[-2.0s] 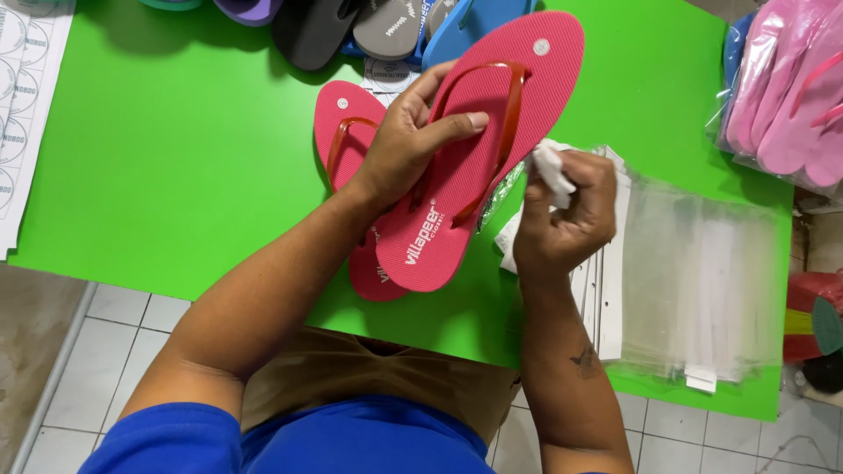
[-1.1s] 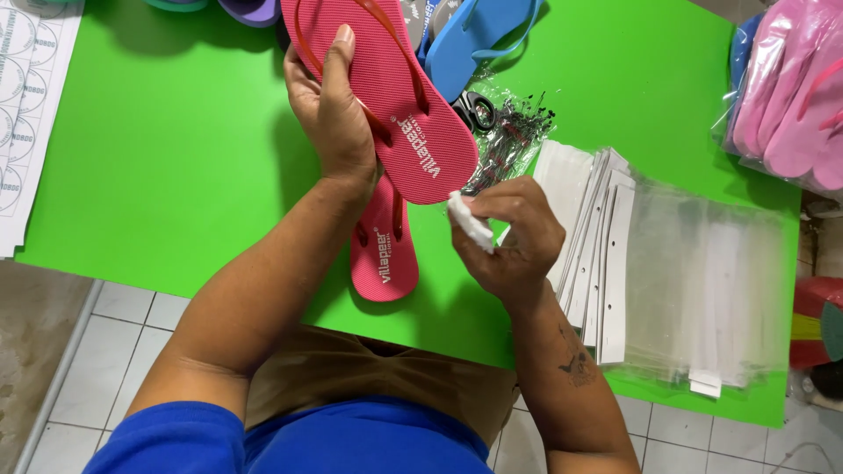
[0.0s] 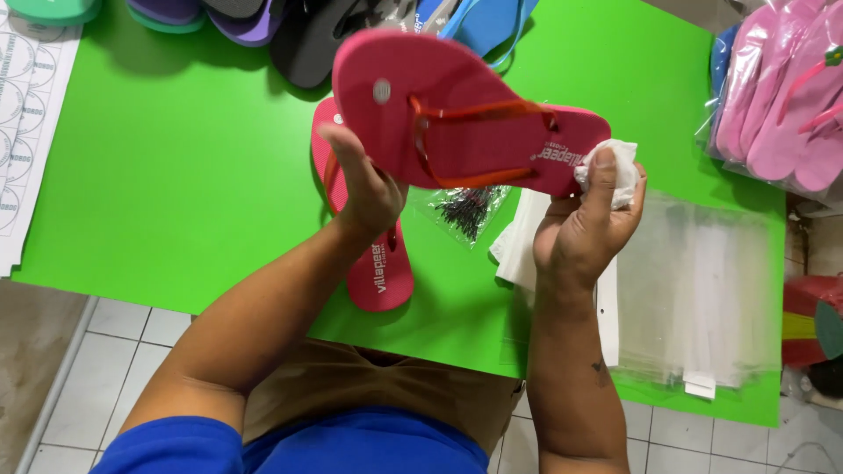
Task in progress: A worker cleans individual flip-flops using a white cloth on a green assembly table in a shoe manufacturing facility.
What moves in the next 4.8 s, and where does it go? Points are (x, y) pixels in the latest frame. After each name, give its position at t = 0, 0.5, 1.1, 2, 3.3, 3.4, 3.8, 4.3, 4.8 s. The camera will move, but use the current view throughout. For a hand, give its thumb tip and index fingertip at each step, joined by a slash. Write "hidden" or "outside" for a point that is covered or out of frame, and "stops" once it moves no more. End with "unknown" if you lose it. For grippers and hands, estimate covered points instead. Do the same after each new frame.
red flip-flop: (461, 125) (449, 262) (411, 254) (421, 233) (432, 223) (431, 219) (440, 202) (439, 186) (426, 147)
crumpled white cloth: (611, 171) (565, 168) (547, 169) (559, 158) (548, 158) (540, 161) (532, 175) (508, 188) (509, 207)
left hand: (338, 119)/(418, 67) (510, 207)/(518, 196) (488, 208)/(502, 204) (481, 176)/(489, 167) (474, 151)/(469, 145) (471, 146)/(464, 142) (465, 121)/(459, 123) (455, 109)/(452, 109) (401, 65)/(406, 54)
right hand: (609, 157)/(610, 164) (537, 157)/(552, 164) (535, 171)/(532, 161) (543, 164)/(543, 151) (533, 151)/(545, 140) (522, 154)/(539, 142) (517, 166)/(527, 167) (493, 179)/(502, 171) (495, 199)/(499, 194)

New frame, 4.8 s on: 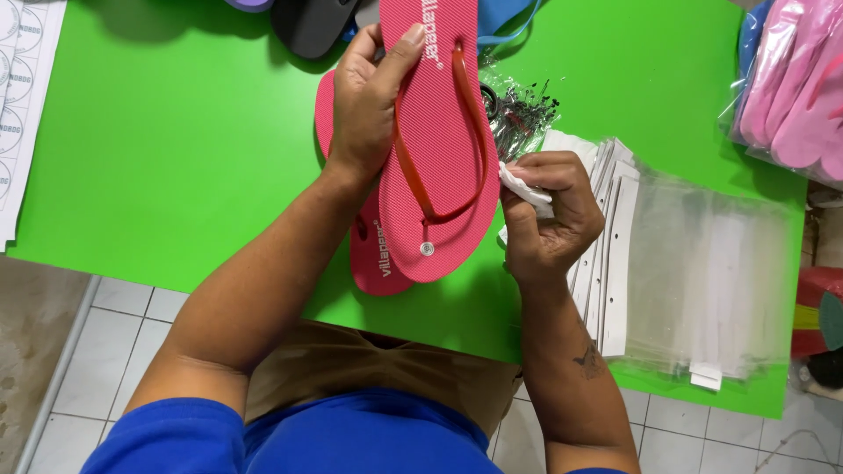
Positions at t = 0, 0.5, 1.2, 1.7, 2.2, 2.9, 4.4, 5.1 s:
red flip-flop: (437, 125) (405, 94) (374, 68) (423, 71) (458, 64) (606, 146) (569, 98) (563, 95)
crumpled white cloth: (526, 191) (507, 201) (477, 224) (620, 141) hidden hidden hidden hidden
left hand: (414, 33)/(418, 21) (328, 8)/(331, 16) (285, 8)/(293, 10) (357, 15)/(338, 11) (387, 28)/(368, 21) (442, 72)/(519, 98) (508, 144)/(499, 107) (499, 153)/(488, 144)
right hand: (510, 181)/(515, 176) (500, 194)/(507, 182) (463, 227)/(465, 209) (628, 141)/(631, 132) (598, 129)/(557, 177) (739, 158)/(709, 137) (542, 135)/(580, 102) (530, 137)/(585, 107)

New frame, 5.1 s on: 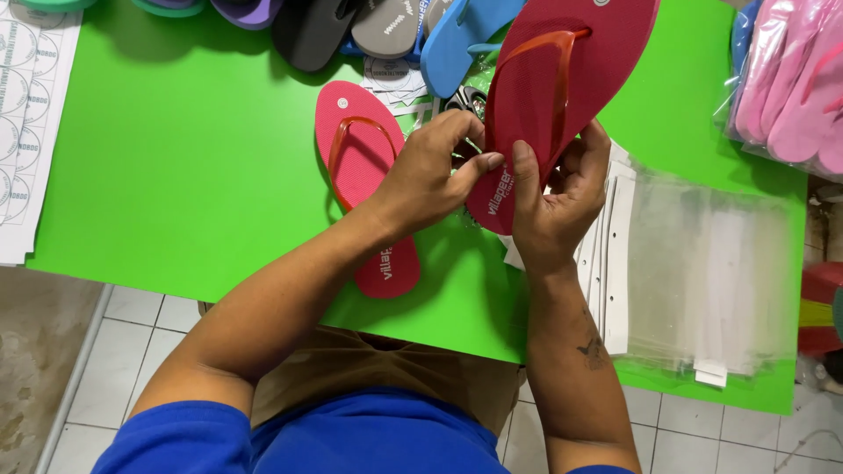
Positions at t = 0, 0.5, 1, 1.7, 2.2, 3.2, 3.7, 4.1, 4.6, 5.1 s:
red flip-flop: (553, 99) (567, 108) (565, 98) (588, 104) (555, 88) (517, 78) (437, 79) (280, 156) (309, 184) (337, 177)
red flip-flop: (364, 184) (364, 184) (364, 184) (364, 184) (364, 184) (364, 184) (364, 184) (364, 184) (385, 194) (424, 193)
left hand: (494, 156)/(483, 148) (499, 150)/(484, 153) (503, 157)/(501, 152) (504, 155)/(493, 157) (520, 174)/(511, 126) (501, 125)/(486, 101) (409, 76)/(376, 11) (259, 177)/(215, 131) (293, 204)/(265, 158) (306, 200)/(303, 152)
right hand: (522, 140)/(574, 110) (542, 142)/(591, 117) (537, 146)/(593, 119) (551, 144)/(608, 120) (575, 129)/(578, 110) (516, 151)/(533, 126) (510, 155)/(498, 143) (428, 183)/(431, 171) (408, 186)/(423, 170) (461, 188)/(465, 176)

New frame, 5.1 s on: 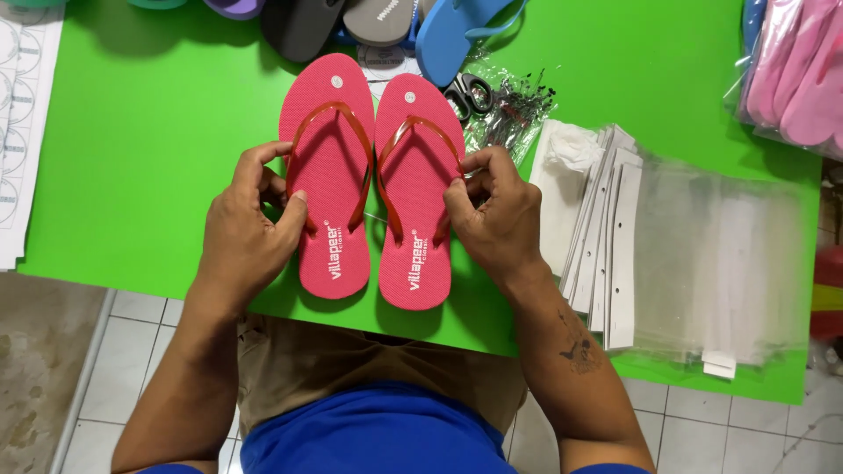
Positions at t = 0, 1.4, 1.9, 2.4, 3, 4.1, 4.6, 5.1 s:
red flip-flop: (329, 174) (383, 191) (392, 204) stops
red flip-flop: (418, 190) (460, 204) (469, 211) stops
left hand: (298, 199)/(292, 149) (400, 122)/(354, 124) (393, 65)/(337, 114) (385, 45)/(336, 102) (382, 38)/(337, 94) (379, 34)/(338, 92) stops
right hand: (458, 181)/(462, 169) (491, 185)/(513, 224) (500, 185)/(517, 220) (563, 112)/(555, 139) (559, 75)/(525, 53) (567, 28)/(572, 28) (575, 22)/(579, 26) (556, 37)/(558, 53)

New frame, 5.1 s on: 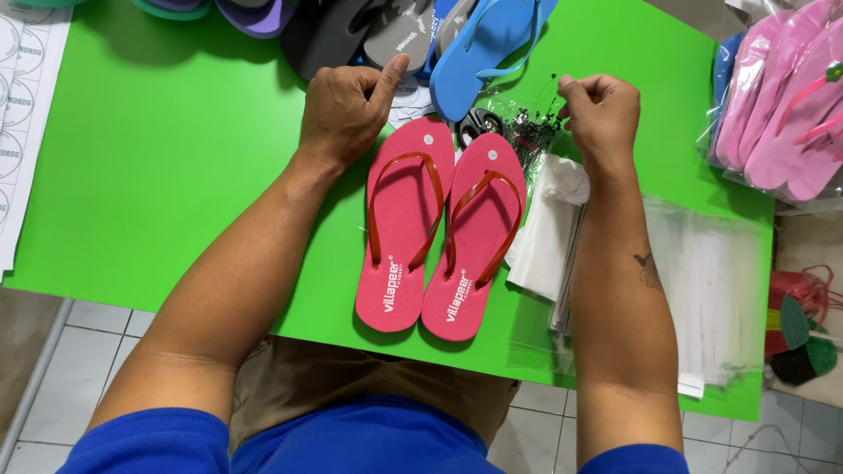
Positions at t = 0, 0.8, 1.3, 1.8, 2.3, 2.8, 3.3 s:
thin black tag string: (555, 92) (575, 82) (636, 78) (517, 173) (502, 183) (492, 149) (501, 159)
left hand: (405, 62)/(360, 115) (404, 62)/(360, 115) (402, 60)/(358, 112) (458, 124)/(441, 128) (486, 189)/(496, 167) (443, 117)/(439, 120) (437, 130)/(427, 149)
right hand: (562, 79)/(563, 93) (563, 92)/(566, 96) (627, 74)/(631, 83) (522, 164)/(526, 170) (505, 178)/(508, 184) (532, 178)/(536, 183) (564, 175)/(557, 180)

